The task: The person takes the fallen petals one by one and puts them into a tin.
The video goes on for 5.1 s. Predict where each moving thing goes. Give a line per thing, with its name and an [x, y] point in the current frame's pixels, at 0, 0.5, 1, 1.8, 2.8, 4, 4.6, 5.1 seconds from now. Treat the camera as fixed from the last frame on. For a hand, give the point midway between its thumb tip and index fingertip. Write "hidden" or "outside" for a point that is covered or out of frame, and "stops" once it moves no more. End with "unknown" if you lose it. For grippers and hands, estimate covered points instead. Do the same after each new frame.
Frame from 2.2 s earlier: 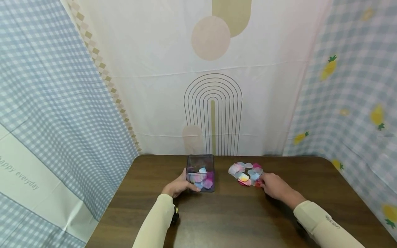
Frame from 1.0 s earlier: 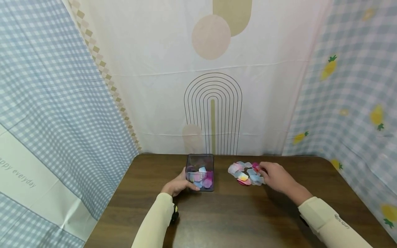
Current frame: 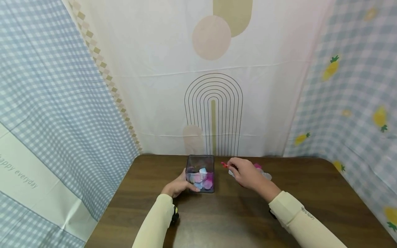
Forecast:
red and pink petal bunch: [225, 165] [221, 165] [205, 163] [194, 167] [193, 169] [192, 168] [191, 169] [203, 180]
right hand: [229, 168] [225, 168] [210, 165] [199, 168] [198, 168] [197, 168] [195, 167] [194, 166]

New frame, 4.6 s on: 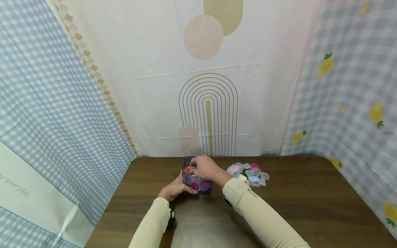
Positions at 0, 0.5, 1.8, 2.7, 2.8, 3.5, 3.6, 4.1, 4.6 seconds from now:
red and pink petal bunch: [188, 170] [200, 181] stops
right hand: [192, 169] [190, 168] [192, 165] [255, 171] [255, 172] [243, 183] stops

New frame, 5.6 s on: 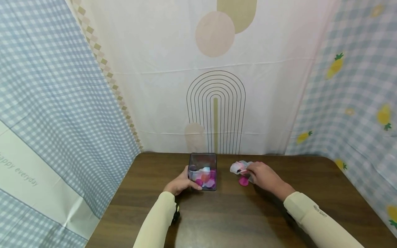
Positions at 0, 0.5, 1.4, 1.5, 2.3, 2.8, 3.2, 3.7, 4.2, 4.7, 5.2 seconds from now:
yellow, white and pink petal bunch: [244, 172] [243, 169] [242, 168] [241, 168] [220, 162] [202, 161] [196, 163] [197, 165] [196, 166] [199, 179] [199, 179]
right hand: [248, 173] [248, 170] [246, 167] [246, 167] [224, 162] [205, 160] [200, 162] stops

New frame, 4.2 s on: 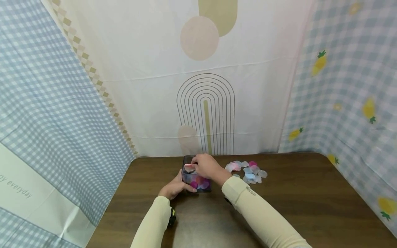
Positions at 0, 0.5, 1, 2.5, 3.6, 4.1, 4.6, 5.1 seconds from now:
yellow, white and pink petal bunch: [189, 168] [193, 181] stops
right hand: [194, 166] [193, 164] [193, 165] [227, 158] [244, 179] [239, 183] [238, 181] [238, 179]

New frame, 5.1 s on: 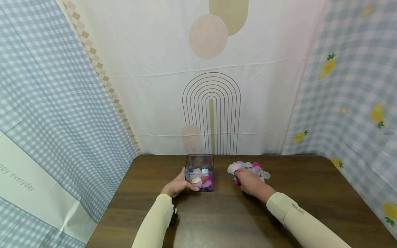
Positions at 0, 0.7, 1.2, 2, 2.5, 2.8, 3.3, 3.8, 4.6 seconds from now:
magenta and white petal bunch: [237, 180] [234, 174] [228, 167] [205, 157] [197, 166] [197, 167] [197, 167] [197, 167] [198, 174]
right hand: [241, 181] [237, 174] [230, 168] [208, 157] [199, 164] stops

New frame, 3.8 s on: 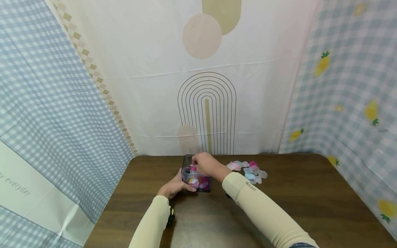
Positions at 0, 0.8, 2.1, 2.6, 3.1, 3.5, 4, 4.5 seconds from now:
right hand: [196, 166] [194, 167] [214, 149] [267, 160] [267, 169] [254, 175] stops

